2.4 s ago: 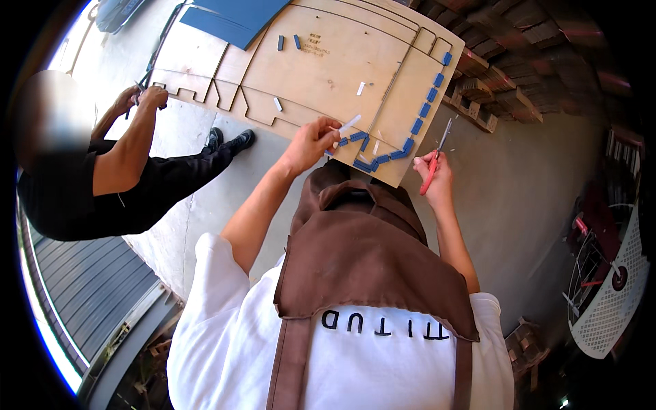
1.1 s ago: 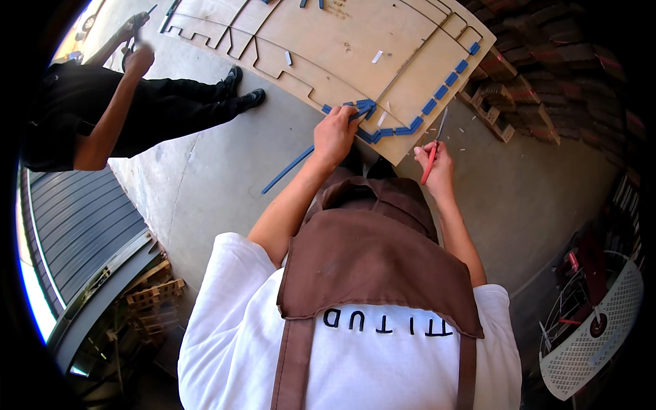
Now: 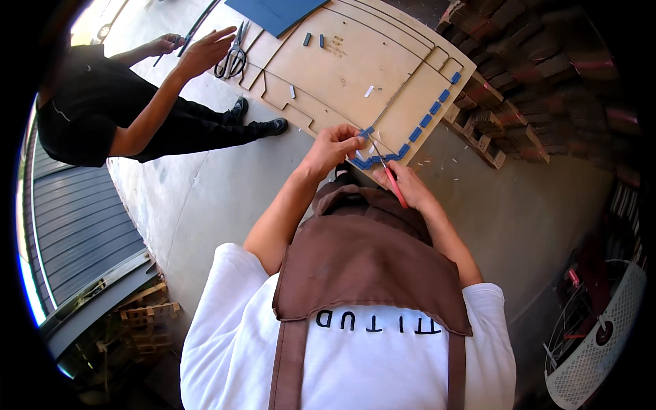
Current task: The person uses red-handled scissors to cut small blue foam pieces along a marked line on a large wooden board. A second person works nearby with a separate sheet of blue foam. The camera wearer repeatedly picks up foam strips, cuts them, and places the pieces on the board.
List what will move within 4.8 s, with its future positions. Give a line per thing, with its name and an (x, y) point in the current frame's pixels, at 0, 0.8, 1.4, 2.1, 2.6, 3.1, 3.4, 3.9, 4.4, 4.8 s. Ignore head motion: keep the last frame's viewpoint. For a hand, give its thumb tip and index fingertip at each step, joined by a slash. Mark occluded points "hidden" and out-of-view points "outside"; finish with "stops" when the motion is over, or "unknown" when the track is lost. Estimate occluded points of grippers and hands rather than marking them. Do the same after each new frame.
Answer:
red-handled scissors: (386, 168) (399, 100) (405, 104) (410, 102) (408, 95) (425, 82) (405, 72) (388, 105) (374, 117) (375, 120)
long blue foam strip: (333, 150) (314, 77) (361, 85) (354, 75) (349, 76) (332, 82) stops
small blue foam piece: hidden hidden hidden hidden hidden (387, 63) (374, 82) (347, 74) (356, 87) (359, 89)
left hand: (363, 141)/(363, 142) (383, 68)/(376, 63) (410, 72)/(409, 71) (413, 71)/(414, 71) (411, 61)/(413, 63) (385, 65)/(389, 63) (370, 83)/(373, 76) (341, 74)/(343, 68) (351, 85)/(353, 79) (353, 88)/(355, 82)
right hand: (374, 173)/(387, 178) (380, 97)/(396, 117) (390, 94)/(406, 115) (393, 93)/(412, 114) (393, 90)/(411, 110) (400, 87)/(413, 91) (376, 82)/(389, 79) (368, 107)/(392, 117) (359, 114)/(377, 137) (359, 115)/(378, 140)

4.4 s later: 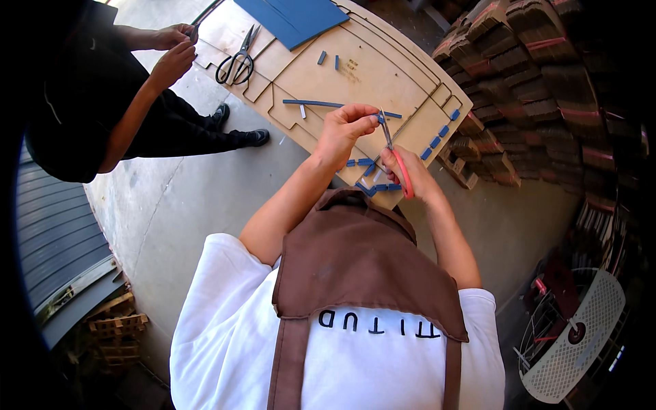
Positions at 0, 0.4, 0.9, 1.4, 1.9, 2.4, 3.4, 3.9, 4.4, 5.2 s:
red-handled scissors: (393, 152) (393, 154) (393, 156) (438, 159) (428, 162) (414, 166) (419, 205) (413, 197) (406, 194) (409, 192)
small blue foam piece: (379, 120) (381, 122) (380, 125) (398, 138) (402, 163) (392, 166) (364, 167) stops
left hand: (375, 118)/(376, 111) (376, 121)/(377, 114) (377, 125)/(378, 119) (388, 136)/(389, 134) (393, 160)/(395, 157) (383, 163)/(385, 160) (361, 168)/(358, 164) (362, 169)/(359, 166) (363, 169)/(361, 167) (358, 176)/(357, 175)
right hand: (382, 148)/(390, 168) (382, 149)/(390, 172) (378, 156)/(396, 173) (412, 160)/(415, 166) (404, 163)/(414, 161) (400, 170)/(411, 164) (407, 207)/(412, 208) (400, 199)/(404, 201) (393, 198)/(400, 197) (395, 197)/(399, 198)

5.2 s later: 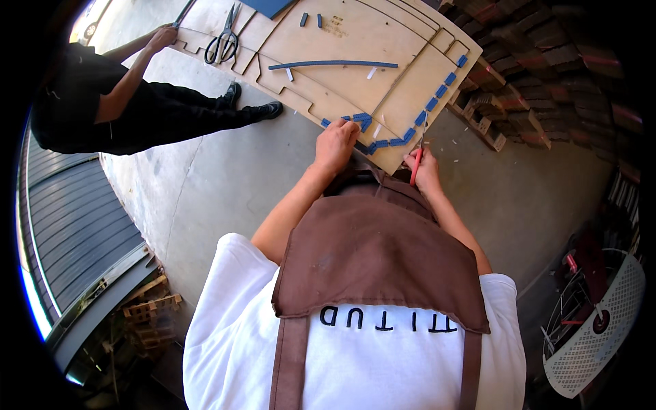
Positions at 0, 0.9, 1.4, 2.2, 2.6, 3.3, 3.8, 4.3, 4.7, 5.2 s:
red-handled scissors: (420, 150) (421, 159) (425, 157) (431, 155) (430, 156) (427, 154) (427, 156) (426, 156) (415, 159) (376, 131)
long blue foam strip: (333, 63) (333, 63) (321, 81) (330, 156) (332, 153) (316, 169) (316, 171) (314, 169) (335, 134) (331, 113)
left hand: (358, 134)/(357, 133) (356, 89)/(359, 82) (368, 72)/(368, 63) (341, 145)/(343, 144) (345, 143)/(346, 142) (353, 146)/(352, 141) (352, 147)/(349, 142) (353, 146)/(349, 142) (352, 129)/(350, 128) (358, 105)/(355, 104)
right hand: (405, 156)/(411, 156) (407, 158)/(413, 161) (408, 156)/(414, 158) (415, 158)/(418, 160) (413, 158)/(417, 161) (410, 159)/(415, 161) (410, 158)/(414, 161) (409, 158)/(413, 161) (398, 157)/(414, 162) (360, 132)/(374, 142)

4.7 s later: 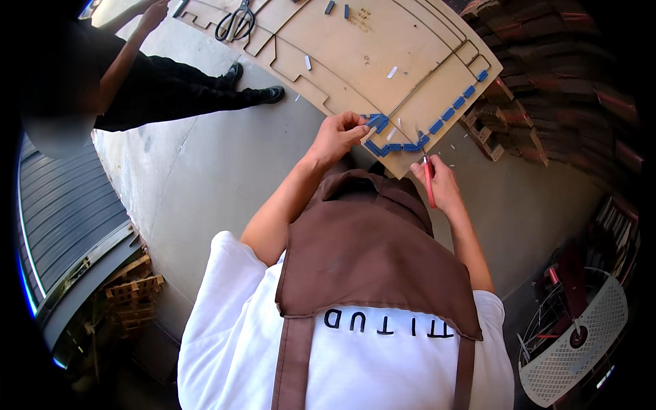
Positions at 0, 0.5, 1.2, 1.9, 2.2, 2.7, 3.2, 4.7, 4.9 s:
red-handled scissors: (426, 167) (395, 135) (426, 68) (436, 70) (442, 57) (432, 85) (459, 167) (443, 159) (442, 161)
long blue foam strip: (348, 131) (350, 110) (382, 39) (347, 50) stops
small blue foam piece: hidden hidden hidden (436, 11) (416, 45) (403, 84) (365, 128) (369, 136) (371, 134)
left hand: (368, 129)/(365, 128) (381, 107)/(378, 105) (431, 29)/(439, 26) (436, 13)/(437, 16) (414, 41)/(414, 40) (399, 77)/(403, 76) (362, 130)/(364, 122) (365, 141)/(368, 136) (368, 142)/(371, 140)
right hand: (411, 163)/(424, 168) (380, 135)/(389, 145) (415, 59)/(420, 85) (418, 69)/(437, 82) (416, 54)/(429, 57) (410, 89)/(421, 89) (444, 166)/(449, 169) (425, 160)/(431, 162) (424, 161)/(429, 163)

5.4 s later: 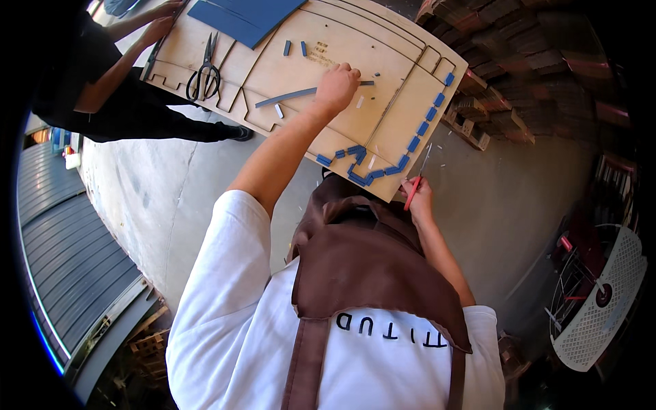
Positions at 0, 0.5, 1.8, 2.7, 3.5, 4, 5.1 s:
red-handled scissors: (419, 177) (418, 177) (417, 177) (382, 157) (386, 102) (387, 101) (417, 75)
long blue foam strip: (313, 90) (313, 107) (332, 188) (339, 151) (337, 90) (343, 80) (327, 90)
left hand: (357, 82)/(357, 79) (354, 98)/(356, 91) (349, 173)/(343, 169) (370, 136)/(366, 137) (384, 76)/(385, 74) (385, 75)/(383, 73) unknown
right hand: (404, 179)/(409, 181) (403, 177)/(408, 181) (403, 178)/(410, 184) (372, 162)/(385, 171) (375, 98)/(387, 119) (375, 100)/(392, 117) (390, 71)/(410, 73)

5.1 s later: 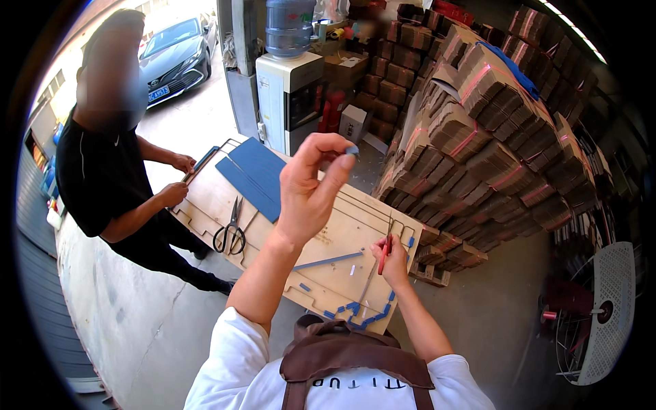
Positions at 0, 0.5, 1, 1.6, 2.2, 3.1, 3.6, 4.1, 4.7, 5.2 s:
red-handled scissors: (387, 245) (383, 296) (391, 313) (405, 312) (412, 322) (395, 317) (392, 315) (421, 309) (412, 316) (391, 314)
long blue foam strip: (328, 260) (328, 260) (328, 260) (328, 260) (328, 260) (328, 260) (328, 260) (328, 260) (330, 252) (278, 279)
small blue foam piece: (352, 152) (367, 298) (377, 323) (360, 324) (346, 315) (343, 315) hidden hidden (350, 319) (350, 319)
left hand: (348, 162)/(346, 153) (362, 298)/(361, 297) (372, 323)/(371, 322) (360, 325)/(357, 323) (343, 317)/(341, 314) (338, 316)/(332, 313) (356, 303)/(359, 299) (384, 283)/(383, 278) (351, 247)/(348, 242) (308, 290)/(309, 286)
right hand: (371, 245)/(382, 244) (367, 301)/(377, 291) (381, 323)/(385, 316) (396, 318)/(400, 314) (404, 327)/(410, 325) (387, 323)/(389, 321) (384, 321)/(386, 319) (410, 313)/(414, 313) (398, 316)/(401, 318) (378, 317)/(382, 318)

